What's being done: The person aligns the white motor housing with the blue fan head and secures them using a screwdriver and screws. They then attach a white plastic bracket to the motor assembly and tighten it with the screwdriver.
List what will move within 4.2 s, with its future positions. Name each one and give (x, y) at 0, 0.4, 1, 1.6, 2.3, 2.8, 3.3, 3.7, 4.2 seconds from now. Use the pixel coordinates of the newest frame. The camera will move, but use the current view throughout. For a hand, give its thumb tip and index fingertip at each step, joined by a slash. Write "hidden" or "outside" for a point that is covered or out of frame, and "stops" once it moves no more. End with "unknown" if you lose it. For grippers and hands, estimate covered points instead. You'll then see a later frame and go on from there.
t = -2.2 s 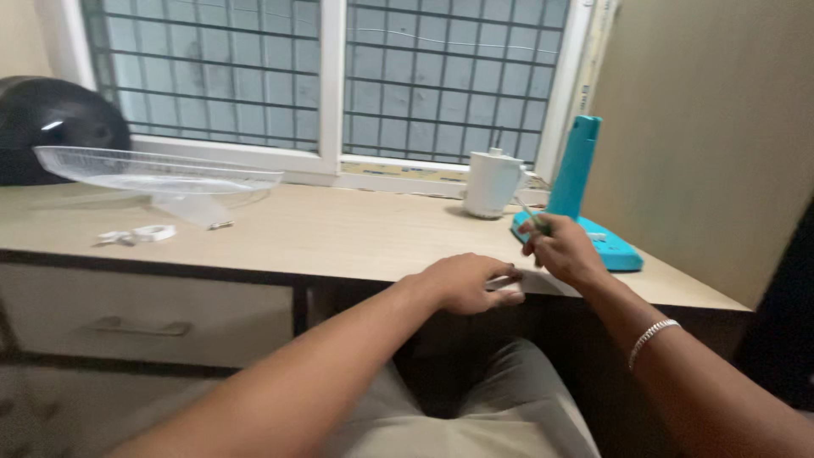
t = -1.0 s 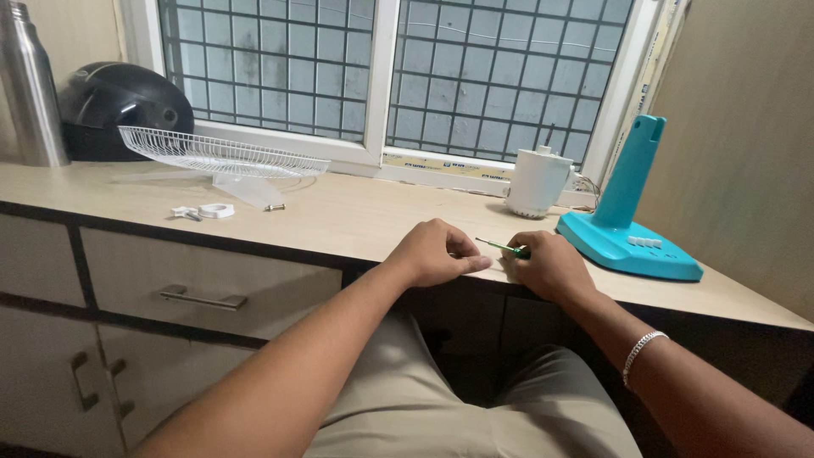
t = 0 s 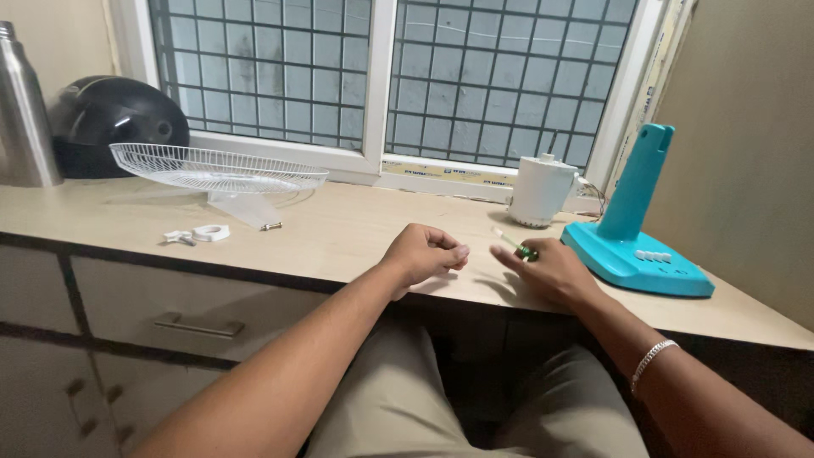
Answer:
green-handled screwdriver: (520, 249) (525, 209) hidden hidden hidden (555, 192) (537, 202) (542, 199) (553, 208)
white fan motor housing: (541, 191) (541, 191) (541, 191) (496, 169) (458, 165) (427, 182) (416, 196) (412, 197) (426, 193)
teal fan base with neck: (628, 237) (628, 237) (628, 237) (570, 227) (636, 220) (632, 219) (615, 221) (624, 221) (633, 222)
left hand: (467, 251)/(463, 256) (472, 221)/(468, 223) (507, 202)/(475, 166) (518, 164)/(481, 132) (470, 189)/(452, 142) (439, 205)/(431, 155) (427, 223)/(421, 171) (421, 224)/(420, 168) (406, 160)/(423, 163)
right hand: (498, 255)/(524, 273) (526, 209)/(517, 224) (607, 160)/(606, 153) (555, 175)/(590, 156) (575, 183)/(582, 143) (559, 211)/(533, 188) (551, 230)/(528, 204) (552, 230)/(531, 201) (543, 224)/(539, 196)

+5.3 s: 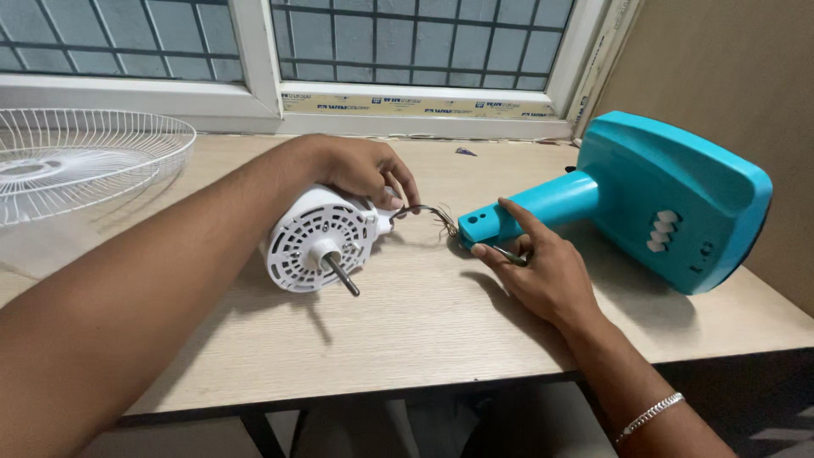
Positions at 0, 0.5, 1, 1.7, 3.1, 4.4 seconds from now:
green-handled screwdriver: (511, 257) (495, 260) (497, 259) (493, 267) (466, 228) (584, 278)
left hand: (395, 212)/(415, 210) (423, 204)/(433, 202) (429, 234)/(385, 240) (404, 245)/(394, 237) (378, 216)/(373, 197) (402, 237)/(386, 240)
right hand: (474, 253)/(503, 203) (465, 256)/(471, 217) (467, 257)/(478, 209) (463, 260)/(470, 220) (415, 231)/(414, 236) (566, 281)/(572, 272)

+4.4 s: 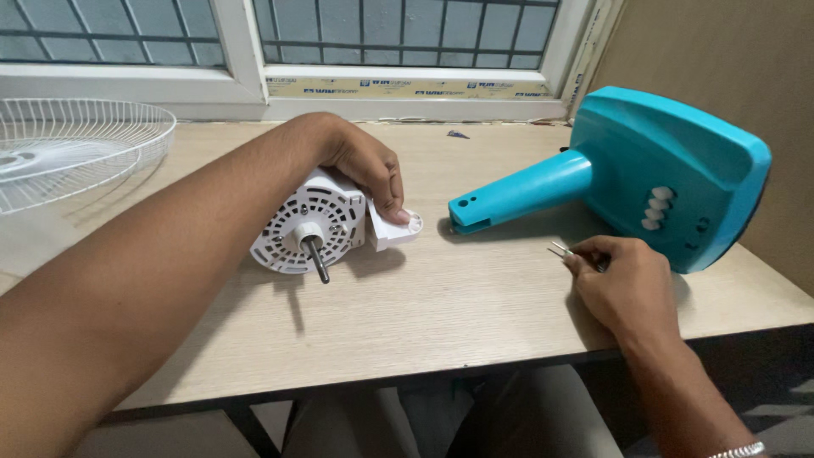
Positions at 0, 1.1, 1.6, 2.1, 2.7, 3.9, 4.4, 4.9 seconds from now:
green-handled screwdriver: (585, 261) (617, 285) stops
teal fan base with neck: (630, 177) (598, 165) (576, 160) (567, 157) (576, 167) (617, 171) (599, 170) (576, 169)
left hand: (398, 222)/(381, 226) (390, 207)/(398, 214) (381, 198)/(398, 190) (387, 180)/(391, 181) (398, 189)/(389, 198) (388, 193)/(390, 200) (388, 194)/(390, 202) (405, 187)/(383, 197)
right hand: (567, 264)/(573, 255) (510, 157)/(502, 180) (501, 160)/(489, 178) (479, 166)/(481, 175) (481, 166)/(481, 180) (530, 165)/(519, 186) (511, 164)/(499, 182) (489, 169)/(490, 191)

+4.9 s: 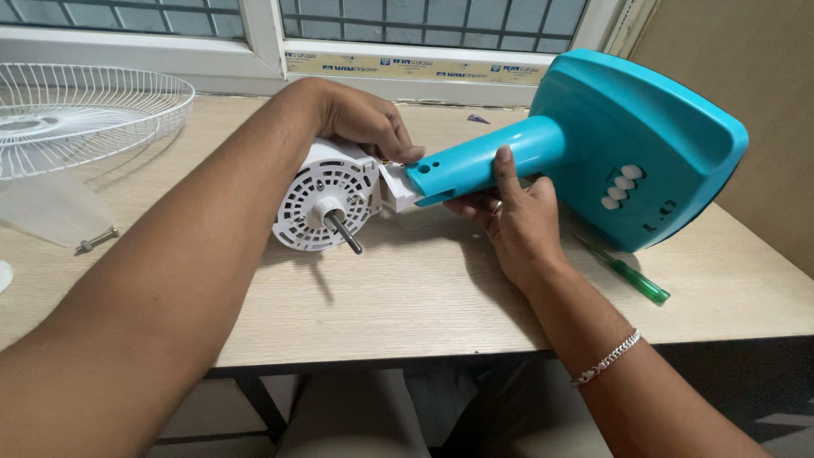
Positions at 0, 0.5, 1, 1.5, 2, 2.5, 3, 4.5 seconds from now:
white fan motor housing: (328, 196) (329, 195) (329, 195) (329, 195) (328, 195) (329, 196) (327, 201) (309, 189)
left hand: (417, 164)/(394, 175) (421, 173)/(399, 179) (422, 176)/(392, 175) (410, 167)/(400, 177) (433, 136)/(400, 161) (404, 191)/(402, 183) (403, 199)/(405, 186) (97, 193)/(85, 188)
right hand: (505, 148)/(504, 172) (504, 146)/(504, 168) (493, 152)/(500, 173) (493, 152)/(497, 173) (492, 153)/(499, 174) (495, 152)/(498, 172) (496, 155)/(495, 170) (488, 160)/(491, 180)

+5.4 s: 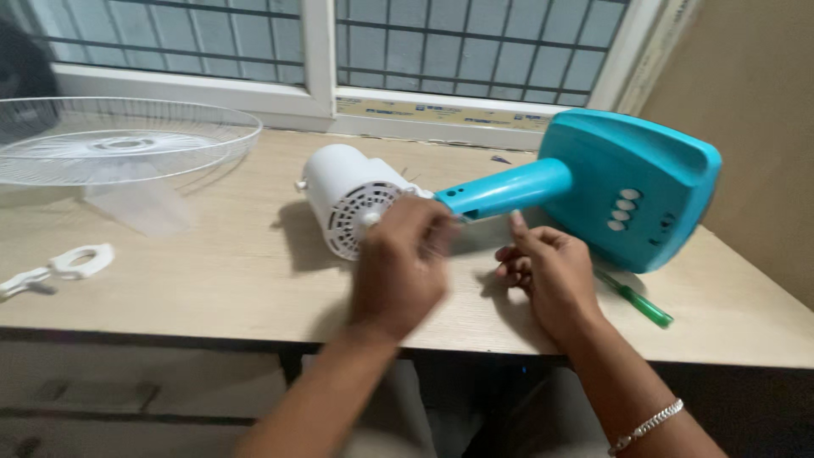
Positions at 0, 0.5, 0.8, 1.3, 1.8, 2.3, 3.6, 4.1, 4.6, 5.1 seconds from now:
left hand: (446, 224)/(444, 225) (520, 259)/(516, 256) (519, 265)/(514, 257) (515, 243)/(500, 262) (516, 251)/(502, 262) (528, 255)/(511, 242) (516, 250)/(507, 237) (515, 263)/(508, 234) (511, 263)/(505, 234) (512, 248)/(505, 250)
right hand: (518, 217)/(511, 246) (535, 250)/(527, 254) (527, 248)/(517, 263) (535, 248)/(522, 253) stops

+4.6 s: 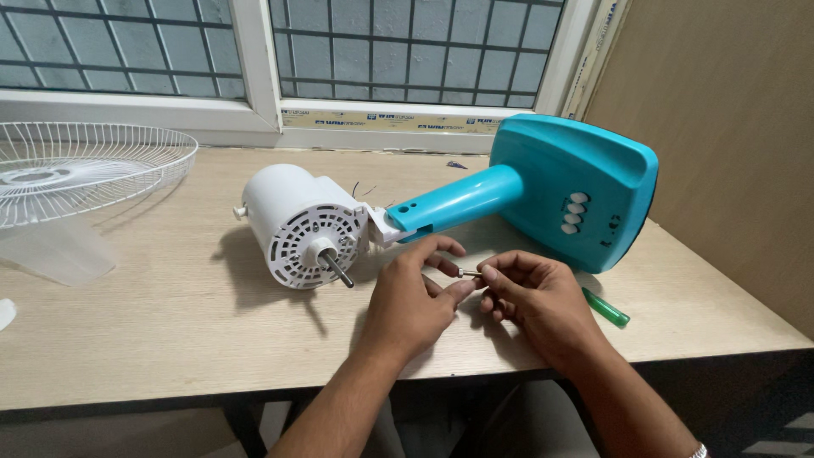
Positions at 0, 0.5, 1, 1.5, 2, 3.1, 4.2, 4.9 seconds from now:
white fan motor housing: (304, 226) (304, 226) (304, 226) (304, 226) (304, 226) (304, 226) (304, 226) (273, 211)
left hand: (468, 287)/(460, 255) (468, 271)/(462, 272) (447, 237)/(452, 290) (444, 238)/(462, 280) (443, 239)/(463, 297) (424, 281)/(419, 274) (429, 307)/(434, 304) (394, 185)/(394, 187)
right hand: (489, 271)/(480, 272) (491, 270)/(481, 273) (493, 266)/(485, 268) (494, 269)/(485, 271) (498, 266)/(489, 267) (498, 263)/(490, 266) (493, 271)/(487, 269) (416, 250)/(412, 256)

